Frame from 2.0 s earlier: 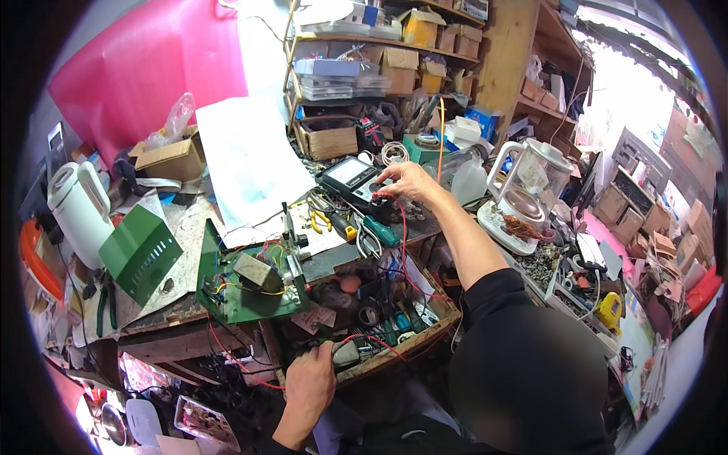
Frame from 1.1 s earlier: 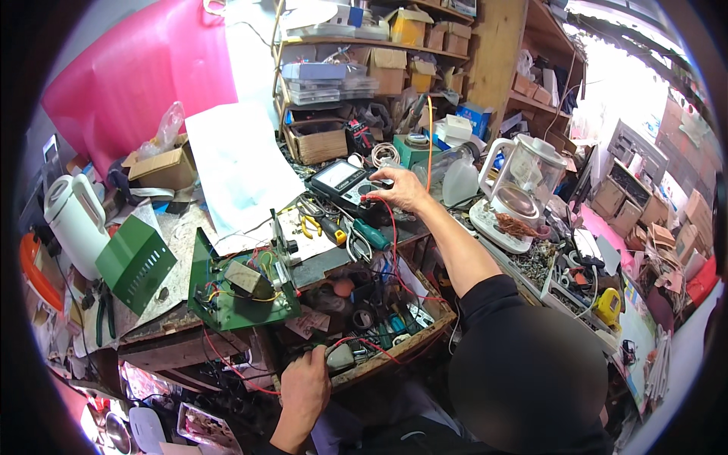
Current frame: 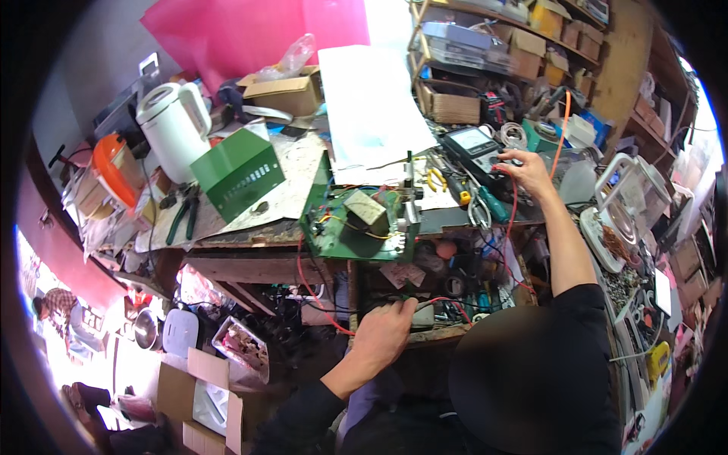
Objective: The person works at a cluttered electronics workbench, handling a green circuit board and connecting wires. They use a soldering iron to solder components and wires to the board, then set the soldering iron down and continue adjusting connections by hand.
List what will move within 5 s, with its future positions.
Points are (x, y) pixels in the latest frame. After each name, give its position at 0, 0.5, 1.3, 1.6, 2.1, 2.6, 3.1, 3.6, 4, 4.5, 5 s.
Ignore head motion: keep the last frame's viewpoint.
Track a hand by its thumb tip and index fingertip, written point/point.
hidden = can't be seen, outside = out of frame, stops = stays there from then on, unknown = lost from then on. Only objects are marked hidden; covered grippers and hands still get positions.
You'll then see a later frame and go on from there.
red-lead multimeter probe: (421, 305) (422, 304) (411, 321) (399, 324) (320, 277) (318, 248) (318, 244) (313, 241) (318, 244) (332, 225) (309, 183)
black-lead multimeter probe: (394, 299) (397, 301) (409, 314) (391, 318) (398, 217) (366, 225) (341, 218) (333, 215) (337, 217) (373, 220) (361, 255)
left hand: (405, 324)/(410, 307) (406, 324)/(410, 308) (394, 319)/(411, 295) (381, 303)/(391, 267) (341, 286)/(341, 263) (330, 267)/(324, 248) (332, 263)/(325, 247) (322, 263)/(318, 248) (328, 265)/(323, 249) (326, 209)/(319, 207) (325, 190)/(306, 196)
right hand: (497, 167)/(500, 157) (499, 165)/(504, 159) (422, 321)/(414, 307) (397, 344)/(394, 309) (408, 250)/(406, 225) (380, 238)/(377, 225) (354, 227)/(352, 217) (345, 226)/(345, 221) (353, 227)/(351, 221) (387, 228)/(386, 220) (403, 272)/(395, 263)

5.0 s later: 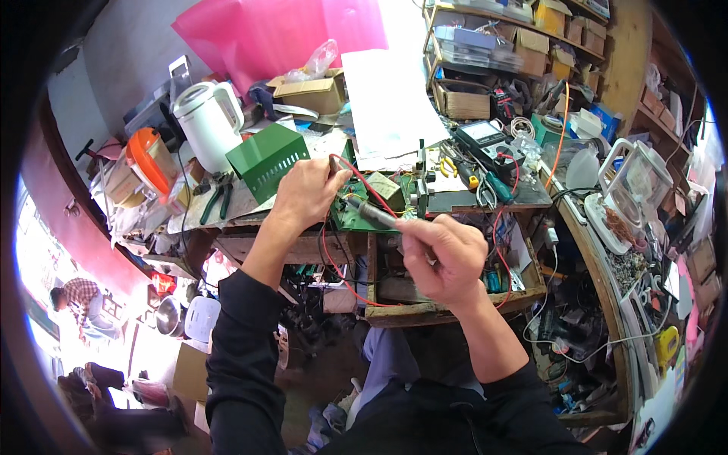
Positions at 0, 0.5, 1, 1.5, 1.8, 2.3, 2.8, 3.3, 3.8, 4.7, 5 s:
red-lead multimeter probe: (333, 167) (331, 166) (323, 168) (334, 167) (333, 166) (335, 165) (328, 169) (335, 168) (335, 180) (333, 184) (330, 186)
black-lead multimeter probe: (374, 214) (359, 201) (352, 196) (357, 198) (357, 197) (355, 201) (353, 197) (362, 195) (361, 195) stops
left hand: (347, 173)/(331, 179) (347, 174)/(334, 178) (342, 173)/(333, 179) (351, 174)/(336, 179) (352, 171)/(335, 179) (353, 174)/(338, 180) (345, 175)/(335, 178) (348, 173)/(335, 178) (347, 184)/(335, 191) (344, 187)/(333, 191) (338, 190)/(329, 192)
right hand: (410, 232)/(402, 219) (369, 217)/(369, 208) (362, 209)/(365, 208) (370, 201)/(371, 201) (368, 202)/(372, 202) (366, 207)/(368, 206) (364, 207)/(368, 207) (375, 200)/(375, 196) stops

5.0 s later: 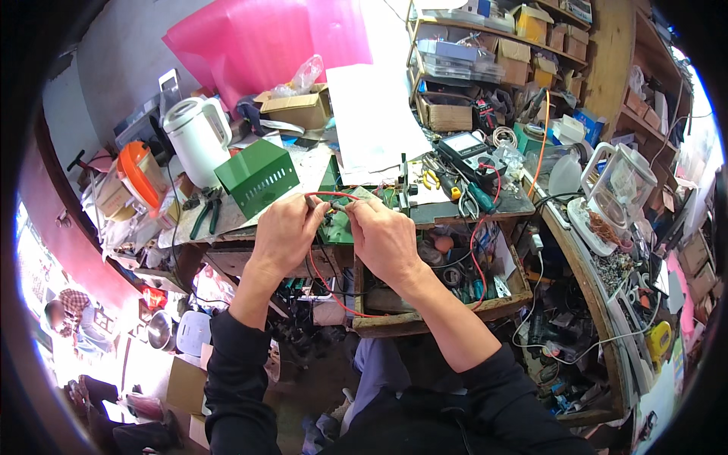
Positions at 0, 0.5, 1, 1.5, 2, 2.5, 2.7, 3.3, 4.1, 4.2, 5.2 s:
red-lead multimeter probe: (315, 201) (315, 202) (318, 198) (319, 184) (320, 189) (380, 257) (418, 285) (457, 270) stops
black-lead multimeter probe: (340, 208) (341, 208) (344, 208) (346, 219) (341, 220) (382, 268) (430, 289) hidden hidden hidden hidden
open green chassis with transformer and circuit board: (356, 204) (356, 204) (356, 204) (356, 204) (356, 204) (356, 204) (356, 204) (356, 204) (365, 213) stops
left hand: (323, 205)/(314, 207) (322, 205)/(313, 207) (326, 202)/(319, 202) (330, 189)/(319, 193) (331, 191)/(317, 199) (368, 269)/(370, 250) (412, 304)/(407, 294) (369, 287)/(367, 278) (328, 234)/(324, 223) (330, 232)/(321, 224) (335, 220)/(326, 218)
right hand: (354, 215)/(355, 212) (357, 217)/(358, 216) (357, 217)/(359, 215) (357, 228)/(358, 224) (351, 228)/(353, 225) (400, 268)/(396, 247) (421, 296)/(417, 281) (472, 262)/(483, 258) (474, 269)/(480, 260) (474, 269)/(478, 263) (387, 274)/(386, 268)

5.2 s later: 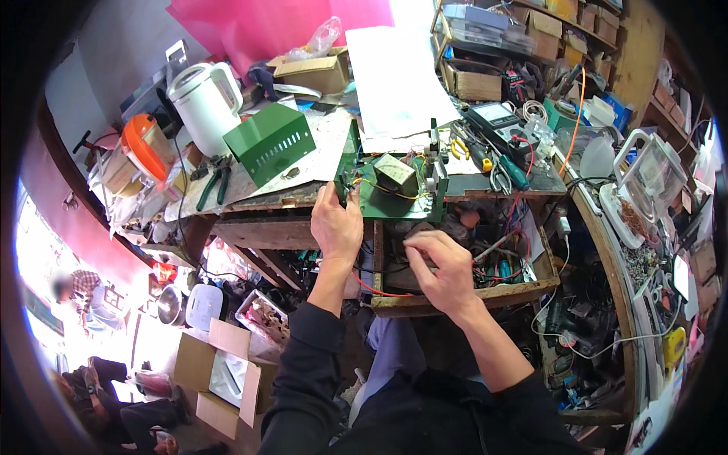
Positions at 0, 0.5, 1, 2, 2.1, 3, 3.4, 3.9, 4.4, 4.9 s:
left hand: (357, 187)/(346, 186) (353, 193)/(344, 186) (357, 192)/(345, 190) (341, 196)/(331, 174) (344, 196)/(334, 173) (341, 196)/(331, 174) (339, 195)/(330, 174) (347, 201)/(332, 173) (347, 197)/(334, 182) (346, 195)/(337, 188)
right hand: (413, 250)/(412, 243) (365, 196)/(361, 188) (364, 194)/(363, 188) (355, 191)/(366, 195) (356, 190)/(367, 195) (361, 194)/(363, 194) (357, 203)/(361, 203) (356, 202)/(358, 201) stops

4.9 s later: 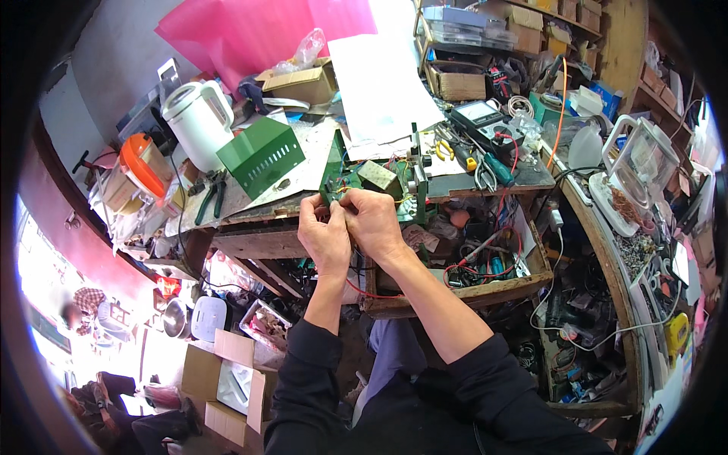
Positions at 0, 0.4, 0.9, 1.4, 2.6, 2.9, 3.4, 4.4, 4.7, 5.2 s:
silver metal scissors: (483, 174) (483, 174) (483, 174) (483, 174) (497, 160) (513, 132) (513, 113) (388, 214) stops
left hand: (334, 204)/(326, 197) (337, 205)/(326, 202) (341, 223)/(336, 216) (337, 203)/(328, 199) (365, 214)/(350, 206) (358, 199)/(353, 192) (357, 198)/(363, 198) (356, 207)/(367, 197) stops
right hand: (339, 207)/(343, 203) (349, 206)/(348, 200) (349, 208)/(347, 203) (346, 206)/(346, 199) (491, 157)/(498, 157) (508, 142)/(516, 147) (531, 115)/(523, 124) (405, 231)/(414, 224) (405, 231)/(412, 223) (399, 232)/(409, 225)

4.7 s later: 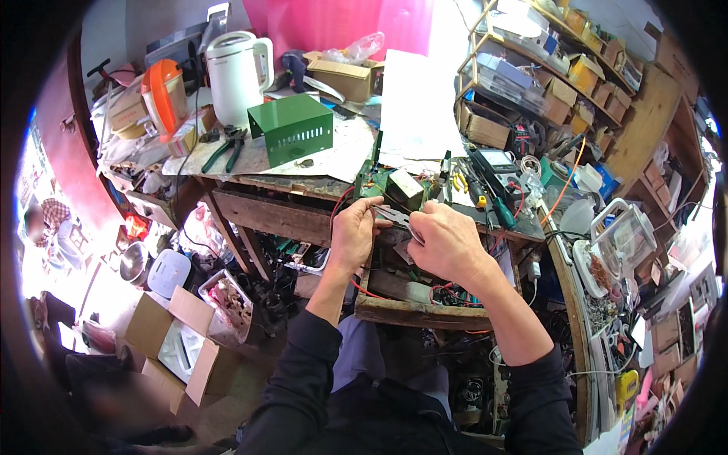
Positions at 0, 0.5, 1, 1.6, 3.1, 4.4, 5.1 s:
silver metal scissors: (405, 221) (403, 221) (392, 204) (382, 201) (387, 197) (393, 186) (383, 187)
open green chassis with transformer and circuit board: (402, 192) (404, 194) (399, 191) (392, 191) (391, 190) stops
left hand: (371, 206)/(382, 201) (373, 206)/(381, 201) (367, 201)/(360, 196) (360, 199)/(349, 191) (359, 199)/(345, 187) (348, 214)/(353, 203) (349, 217)/(356, 201)
right hand: (417, 240)/(425, 235) (412, 240)/(422, 236) (399, 217)/(410, 224) (392, 216)/(403, 224) (395, 206)/(398, 220) (408, 201)/(413, 201) (400, 204)/(405, 199)

